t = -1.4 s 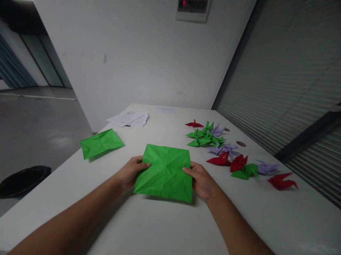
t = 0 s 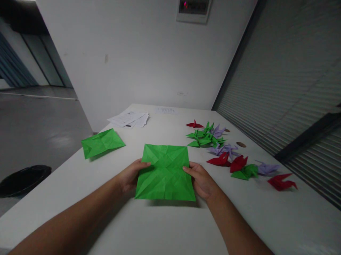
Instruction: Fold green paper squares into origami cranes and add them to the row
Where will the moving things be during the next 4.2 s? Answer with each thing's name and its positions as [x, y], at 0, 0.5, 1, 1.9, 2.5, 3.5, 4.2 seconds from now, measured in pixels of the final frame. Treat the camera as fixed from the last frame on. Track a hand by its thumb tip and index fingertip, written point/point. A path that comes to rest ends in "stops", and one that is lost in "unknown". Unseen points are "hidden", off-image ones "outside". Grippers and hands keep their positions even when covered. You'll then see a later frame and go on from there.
creased green paper square: [166, 170] [160, 164] [159, 162] [162, 163] [162, 168] [161, 171] [167, 170]
left hand: [153, 166]/[159, 162] [154, 162]/[155, 157] [155, 162]/[157, 154] [161, 172]/[164, 164] [159, 165]/[164, 164] [155, 160]/[143, 160] [165, 176]/[164, 162]
right hand: [182, 168]/[178, 164] [182, 163]/[187, 159] [167, 172]/[171, 158] [171, 169]/[168, 163] [172, 169]/[171, 174] [173, 171]/[173, 178] [176, 171]/[174, 177]

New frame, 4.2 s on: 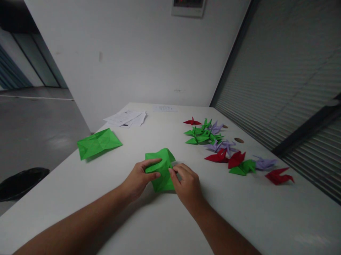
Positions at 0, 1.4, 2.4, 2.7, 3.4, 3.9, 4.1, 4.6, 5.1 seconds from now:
creased green paper square: [164, 169] [163, 173] [161, 171] [162, 174] [160, 175] [158, 175] [160, 178] [163, 175] [162, 172]
left hand: [161, 175]/[161, 160] [163, 178]/[161, 165] [156, 167]/[157, 160] [159, 169]/[161, 164] [153, 166]/[154, 156] [153, 166]/[152, 156] [153, 166]/[151, 156] [151, 161]/[147, 157] [152, 162]/[148, 158]
right hand: [172, 168]/[170, 175] [171, 166]/[173, 172] [169, 171]/[168, 170] [171, 170]/[170, 171] [175, 164]/[172, 164] [178, 167]/[185, 155] [178, 166]/[179, 158] [179, 164]/[186, 159] [174, 169]/[177, 160]

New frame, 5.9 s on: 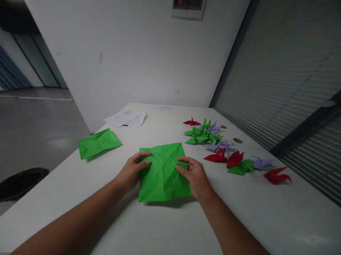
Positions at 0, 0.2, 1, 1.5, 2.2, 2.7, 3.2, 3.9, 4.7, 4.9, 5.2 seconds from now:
creased green paper square: [163, 171] [165, 167] [167, 163] [169, 165] [171, 163] [173, 163] [168, 174] [170, 181] stops
left hand: [151, 162]/[149, 155] [152, 163]/[146, 147] [160, 168]/[147, 148] [160, 171]/[159, 156] [155, 167]/[153, 157] [154, 166]/[156, 165] [154, 167]/[155, 168] [158, 173]/[160, 174] stops
right hand: [176, 167]/[177, 160] [178, 164]/[181, 157] [168, 170]/[181, 148] [167, 173]/[180, 150] [184, 160]/[190, 148] [185, 167]/[183, 161] [181, 179]/[175, 166] [178, 184]/[171, 171] [178, 177]/[173, 169] stops

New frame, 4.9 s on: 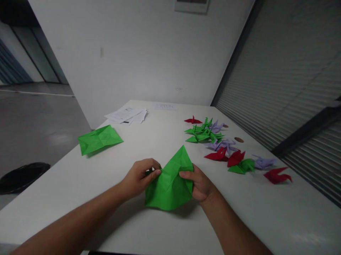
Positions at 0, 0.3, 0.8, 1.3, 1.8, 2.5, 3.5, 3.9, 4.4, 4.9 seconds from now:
creased green paper square: [170, 181] [170, 180] [168, 181] [163, 179] [163, 159] [168, 162] [166, 163] [163, 162] [163, 160] [163, 164]
left hand: [159, 171]/[159, 174] [158, 170]/[158, 172] [158, 169]/[159, 172] [157, 167]/[157, 171] [149, 156]/[148, 159] [156, 164]/[156, 158] [154, 163]/[160, 160] [153, 162]/[157, 162] [154, 162]/[156, 163] [154, 162]/[155, 164]
right hand: [179, 175]/[174, 167] [178, 174]/[173, 166] [175, 176]/[171, 167] [170, 173]/[169, 162] [181, 159]/[191, 152] [167, 170]/[168, 161] [171, 167]/[168, 163] [173, 167]/[169, 165] [172, 168]/[170, 168] [173, 169]/[171, 169]

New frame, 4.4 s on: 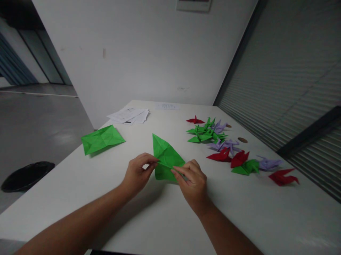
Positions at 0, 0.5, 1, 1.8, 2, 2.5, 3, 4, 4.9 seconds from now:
creased green paper square: [166, 160] [166, 165] [166, 163] [174, 163] [174, 164] [172, 161] [172, 156] [165, 161] [163, 174]
left hand: [156, 163]/[158, 163] [157, 162]/[157, 164] [155, 161]/[156, 163] [154, 169]/[163, 172] [155, 167]/[156, 165] [163, 168]/[159, 167] [155, 162]/[152, 168] [155, 159]/[155, 165] [166, 171]/[163, 163]
right hand: [174, 169]/[172, 169] [175, 169]/[174, 169] [179, 168]/[176, 168] [178, 166]/[179, 160] [178, 167]/[178, 164] [172, 168]/[173, 164] [180, 173]/[188, 155] [174, 164]/[175, 155] [165, 177]/[161, 160]

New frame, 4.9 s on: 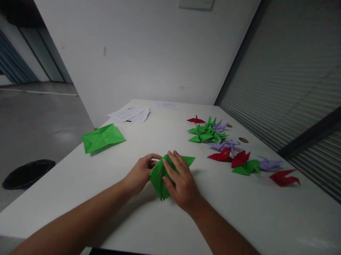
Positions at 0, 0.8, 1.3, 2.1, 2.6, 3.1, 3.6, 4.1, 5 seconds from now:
creased green paper square: [164, 174] [164, 166] [166, 168] [167, 162] [167, 155] [164, 155] [166, 152] [162, 157] [169, 175]
left hand: [166, 170]/[163, 162] [163, 168]/[159, 161] [165, 171]/[162, 161] [164, 171]/[161, 167] [163, 167]/[166, 165] [159, 157]/[159, 158] [166, 169]/[163, 158] [157, 158]/[156, 160] [161, 167]/[166, 165]
right hand: [166, 177]/[161, 160] [169, 171]/[167, 159] [172, 167]/[174, 171] [169, 172]/[173, 169] [172, 173]/[161, 164] [173, 172]/[172, 161] [168, 167]/[171, 167] [165, 176]/[167, 172] [178, 171]/[183, 152]

